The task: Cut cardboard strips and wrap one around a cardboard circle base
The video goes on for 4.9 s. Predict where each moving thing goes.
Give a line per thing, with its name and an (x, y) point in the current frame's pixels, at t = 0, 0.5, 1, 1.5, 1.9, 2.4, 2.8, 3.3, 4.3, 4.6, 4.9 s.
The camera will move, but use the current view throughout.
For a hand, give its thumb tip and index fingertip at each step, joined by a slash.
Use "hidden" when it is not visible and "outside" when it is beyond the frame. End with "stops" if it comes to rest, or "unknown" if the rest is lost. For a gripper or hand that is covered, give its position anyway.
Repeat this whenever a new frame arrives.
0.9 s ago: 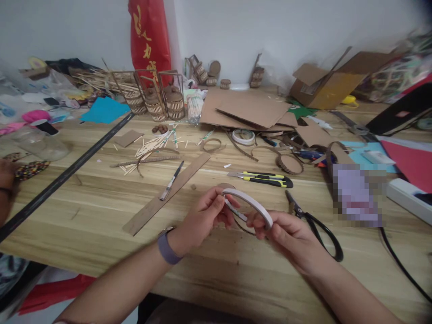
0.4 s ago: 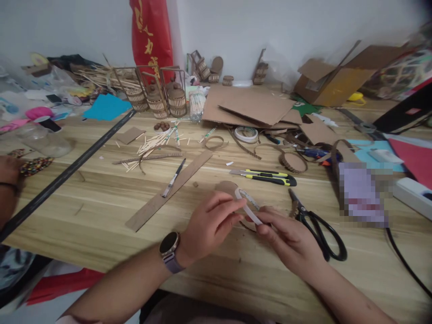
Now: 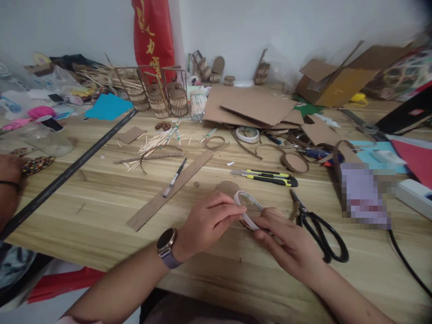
white double-sided tape roll: (250, 212) (249, 208) (233, 269) (266, 290) (283, 283) (295, 296) (256, 257) (271, 275) (245, 253) stops
narrow corrugated cardboard strip: (294, 213) (294, 213) (294, 213) (294, 213) (258, 232) (274, 210) (254, 231) (267, 284) (248, 272) stops
left hand: (242, 215)/(248, 212) (241, 203)/(235, 211) (255, 252)/(233, 234) (259, 265)/(229, 237) (234, 208)/(235, 210) (224, 237)/(223, 239) (226, 249)/(227, 245) (218, 234)/(227, 238) (205, 233)/(220, 223) stops
right hand: (254, 230)/(246, 228) (247, 237)/(242, 226) (251, 265)/(237, 259) (253, 270)/(247, 266) (277, 251)/(274, 253) (273, 241)/(273, 249) (239, 215)/(243, 221) (243, 247)/(250, 249) (221, 236)/(228, 242) stops

